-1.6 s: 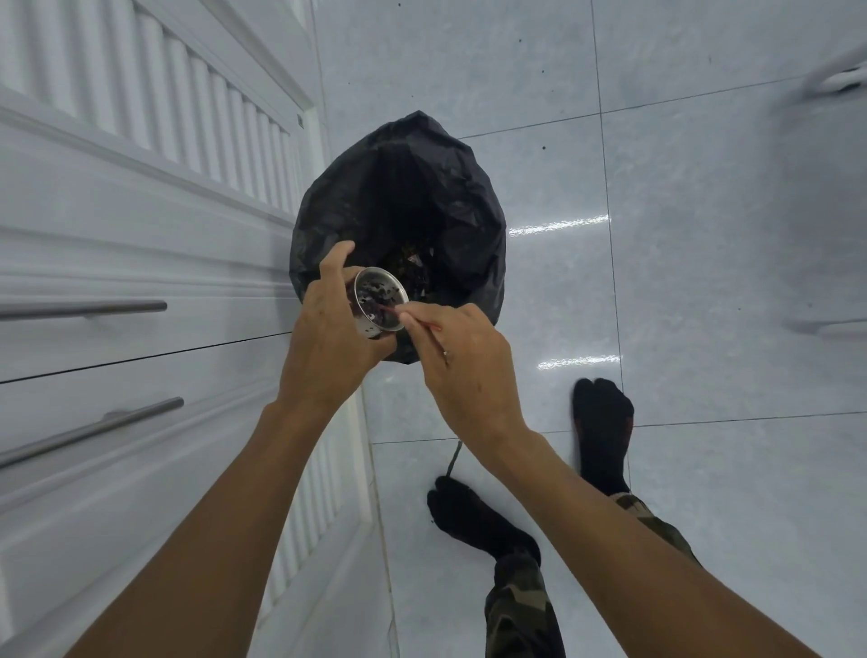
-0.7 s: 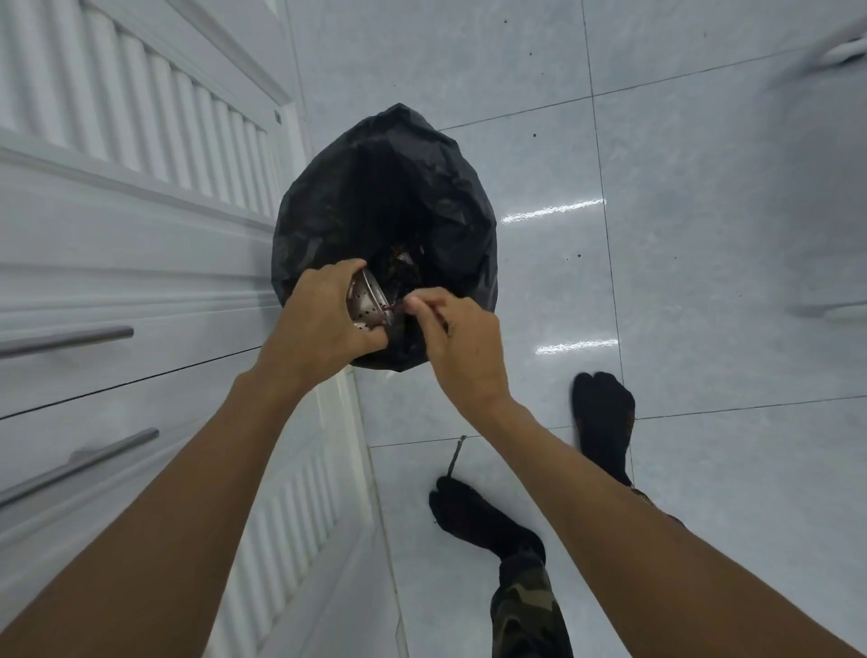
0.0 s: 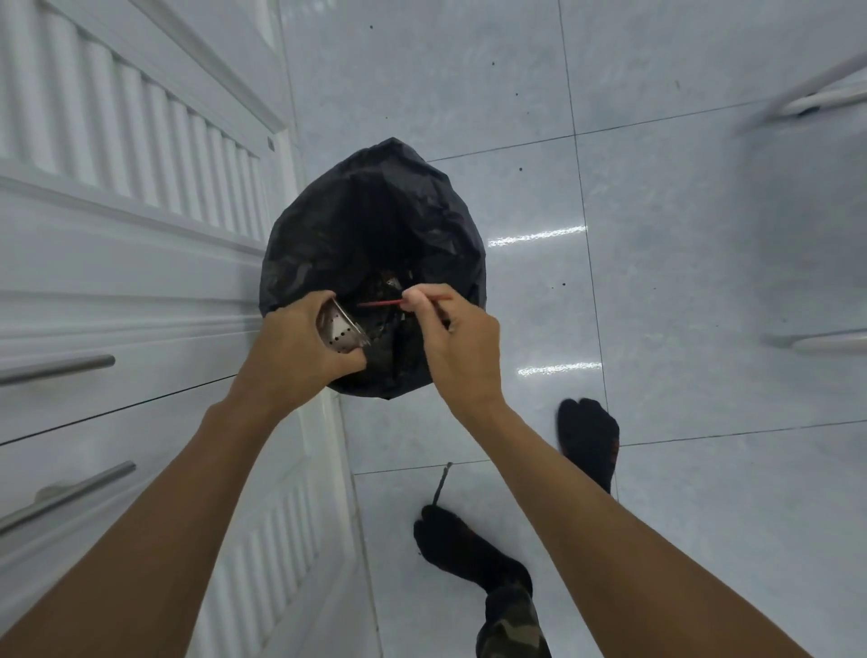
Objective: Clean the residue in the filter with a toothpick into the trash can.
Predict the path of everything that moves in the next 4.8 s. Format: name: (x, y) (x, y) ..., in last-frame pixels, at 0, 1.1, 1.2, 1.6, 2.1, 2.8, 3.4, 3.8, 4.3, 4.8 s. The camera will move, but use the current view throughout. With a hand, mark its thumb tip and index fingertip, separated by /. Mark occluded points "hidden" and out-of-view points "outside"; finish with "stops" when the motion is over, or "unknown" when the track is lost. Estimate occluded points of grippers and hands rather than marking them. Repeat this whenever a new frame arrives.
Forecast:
perforated metal sink filter cup: (341, 327) (342, 326) (344, 328) (347, 328) (346, 320) (351, 324) (342, 323) (311, 327) hidden hidden
thin red toothpick: (387, 303) (375, 336) (384, 321) (378, 326) (379, 296) (410, 295) (399, 301) (379, 301) hidden hidden
left hand: (368, 353)/(336, 293) (364, 354)/(334, 293) (364, 358)/(335, 295) (370, 355)/(337, 297) (368, 340)/(338, 290) (371, 343)/(341, 295) (370, 354)/(322, 285) (369, 354)/(291, 285) unknown
right hand: (417, 295)/(410, 292) (391, 330)/(384, 322) (406, 316)/(401, 310) (394, 317)/(387, 314) (401, 286)/(395, 281) (425, 293)/(421, 287) (418, 295)/(417, 288) (406, 298)/(406, 285) unknown

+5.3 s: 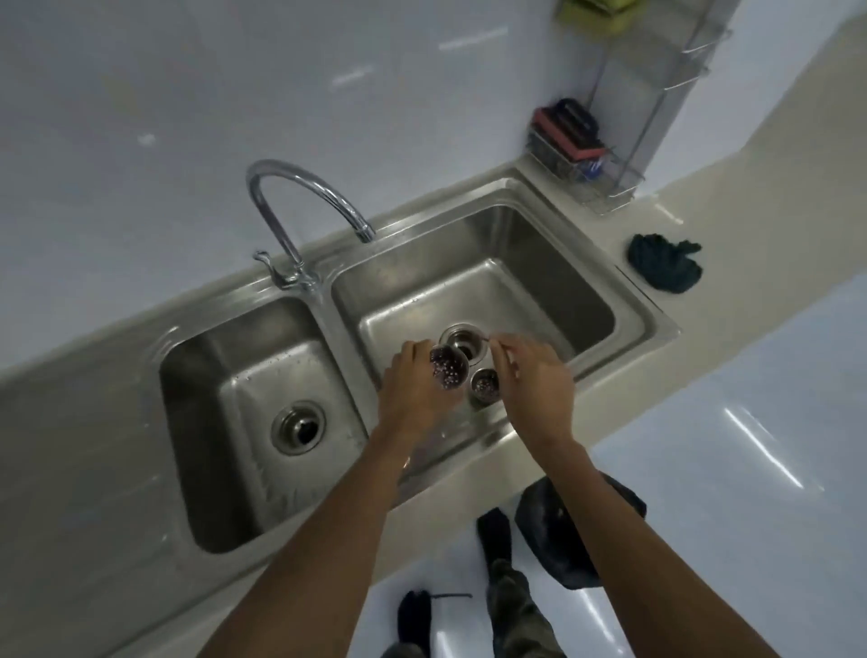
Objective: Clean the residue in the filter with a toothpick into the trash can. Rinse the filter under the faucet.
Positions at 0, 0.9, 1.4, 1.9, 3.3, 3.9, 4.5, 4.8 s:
perforated metal sink filter cup: (447, 366) (453, 393) (455, 392) (459, 390) (459, 390) (442, 400) (423, 352) (404, 300)
left hand: (470, 389)/(434, 350) (460, 415)/(434, 387) (464, 416)/(438, 386) (524, 306)/(470, 287) (516, 284)/(481, 259) (425, 374)/(394, 347) (346, 307)/(311, 286) (305, 280)/(262, 250)
right hand: (497, 346)/(496, 341) (482, 337)/(477, 331) (481, 344)/(475, 334) (541, 256)/(530, 243) (556, 215)/(563, 192) (445, 403)/(433, 377) (433, 375)/(428, 338) (397, 326)/(411, 283)

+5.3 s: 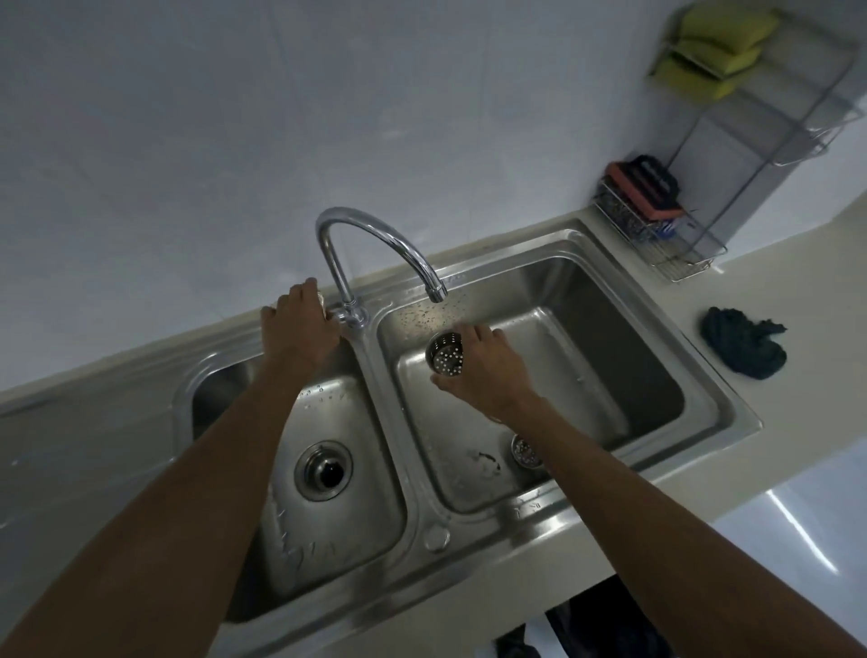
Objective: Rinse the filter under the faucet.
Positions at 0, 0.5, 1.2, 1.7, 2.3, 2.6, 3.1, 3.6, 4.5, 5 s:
perforated metal sink filter cup: (447, 354) (444, 340) (443, 344) (446, 374) (452, 374) (467, 368) (461, 373) (469, 399) (459, 451) (464, 456)
left hand: (329, 319)/(311, 287) (291, 302)/(309, 286) (291, 299)/(299, 282) (372, 356)/(366, 333) (418, 376)/(415, 353) (431, 375)/(425, 353) (427, 383)/(423, 363) (438, 386)/(436, 367) (430, 401)/(429, 381) (437, 395)/(436, 378)
right hand: (429, 377)/(458, 328) (428, 363)/(455, 312) (426, 364)/(455, 318) (430, 397)/(461, 353) (449, 360)/(456, 375) (477, 351)/(454, 377) (448, 392)/(475, 358) (456, 423)/(479, 375) (455, 477)/(467, 421) (520, 454)/(524, 411)

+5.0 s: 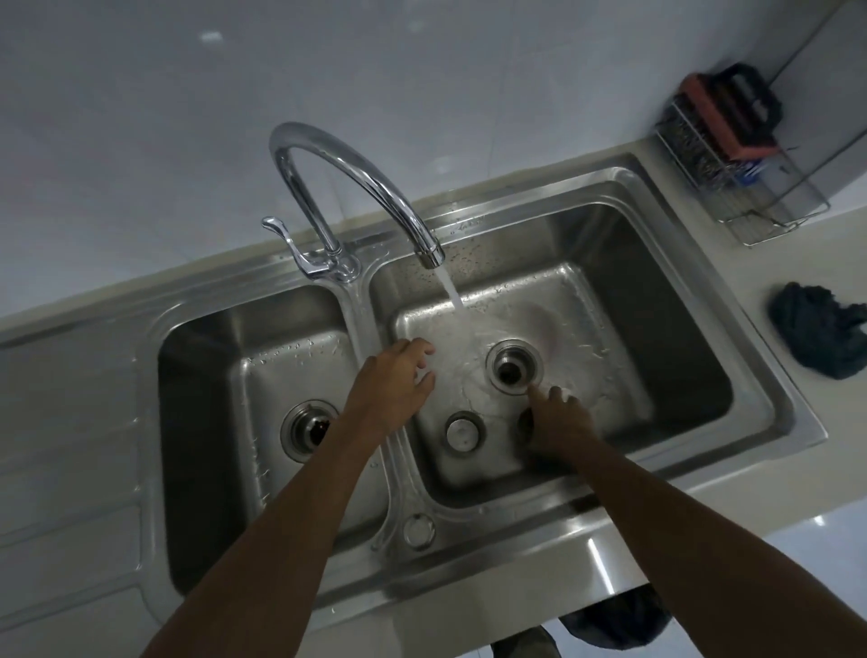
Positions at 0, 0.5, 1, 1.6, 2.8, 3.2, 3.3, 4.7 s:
perforated metal sink filter cup: (531, 425) (488, 373) (480, 363) (481, 358) (474, 358) (468, 348) (465, 348) (477, 367)
left hand: (432, 373)/(433, 351) (444, 370)/(444, 345) (436, 375)/(437, 347) (423, 374)/(422, 346) (433, 335)/(437, 313) (417, 345)/(414, 317) (417, 352)/(414, 324) (362, 293)/(365, 274)
right hand: (525, 435)/(535, 387) (477, 404)/(502, 354) (464, 387)/(500, 341) (464, 376)/(497, 340) (480, 336)/(475, 356) (448, 368)/(493, 321) (445, 372)/(486, 324) (459, 367)/(496, 332)

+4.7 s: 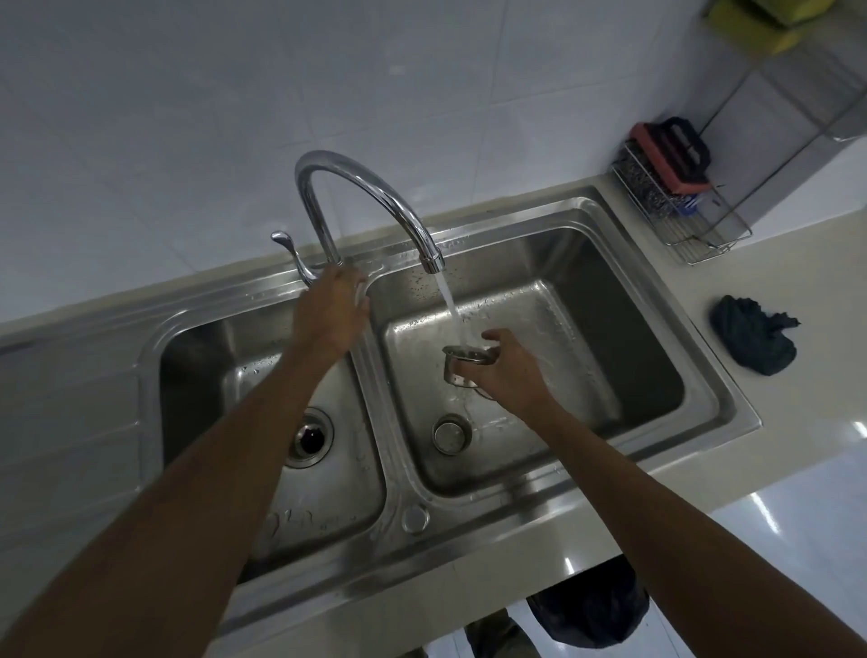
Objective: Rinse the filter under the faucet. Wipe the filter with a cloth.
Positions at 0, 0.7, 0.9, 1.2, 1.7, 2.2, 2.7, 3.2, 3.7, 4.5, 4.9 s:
perforated metal sink filter cup: (451, 434) (451, 434) (451, 434) (451, 434) (451, 434) (451, 434) (451, 434) (451, 434) (451, 434) (461, 421) (455, 340)
perforated metal sink filter cup: (467, 365) (497, 354) (508, 372) (501, 398) (500, 423) (493, 434) (500, 435) stops
chrome faucet lever: (294, 255) (322, 269) (321, 272) (314, 269) (303, 264) stops
dark teal cloth: (753, 334) (753, 334) (753, 334) (753, 334) (753, 334) (753, 334) (753, 334) (748, 320) (690, 313) (536, 371) (511, 334)
left hand: (365, 300)/(367, 283) (321, 274)/(301, 256) (321, 280)/(300, 262) (330, 285)/(309, 268) (362, 311)/(344, 287) (469, 405)/(463, 379) (554, 387)/(531, 350) (726, 363)/(695, 321) (600, 364)/(579, 336) (468, 437)/(467, 404) (478, 367)/(450, 324)
right hand: (452, 366)/(483, 336) (508, 342)/(487, 366) (511, 360)/(508, 369) (484, 422)/(512, 392) (504, 425)/(515, 388) (498, 428)/(502, 401) (566, 365)/(582, 338) (756, 331)/(779, 309) (712, 323)/(709, 309) (553, 377)/(551, 363) (521, 348)/(520, 332)

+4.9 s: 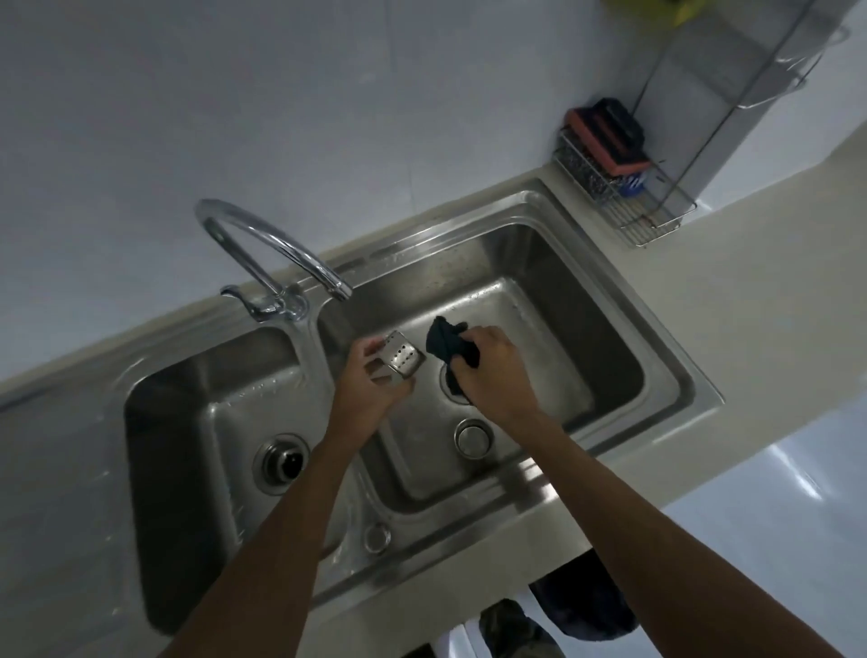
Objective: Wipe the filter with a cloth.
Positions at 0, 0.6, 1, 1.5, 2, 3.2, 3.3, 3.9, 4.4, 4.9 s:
perforated metal sink filter cup: (400, 355) (367, 342) (345, 336) (376, 331) (380, 323) (419, 431) (419, 434) (417, 457) stops
perforated metal sink filter cup: (473, 438) (473, 438) (473, 438) (473, 438) (473, 438) (473, 438) (473, 438) (482, 440) (440, 352) (420, 344)
dark teal cloth: (451, 343) (379, 320) (409, 361) (398, 326) (413, 340) (500, 358) (509, 363) (517, 381) (475, 358) (445, 322)
left hand: (419, 381)/(388, 341) (391, 371)/(365, 327) (362, 343)/(338, 333) (391, 306)/(400, 320) (385, 320)/(391, 319) (428, 442)/(403, 413) (425, 442)/(410, 428) (477, 444)/(489, 413) (461, 379)/(433, 345) (451, 355)/(444, 322)
right hand: (459, 357)/(459, 341) (388, 324)/(373, 323) (413, 349)/(408, 349) (388, 324)/(382, 322) (392, 316)/(375, 318) (499, 347)/(496, 348) (508, 351)/(506, 352) (524, 364)/(512, 367) (483, 349)/(475, 335) (447, 343)/(438, 319)

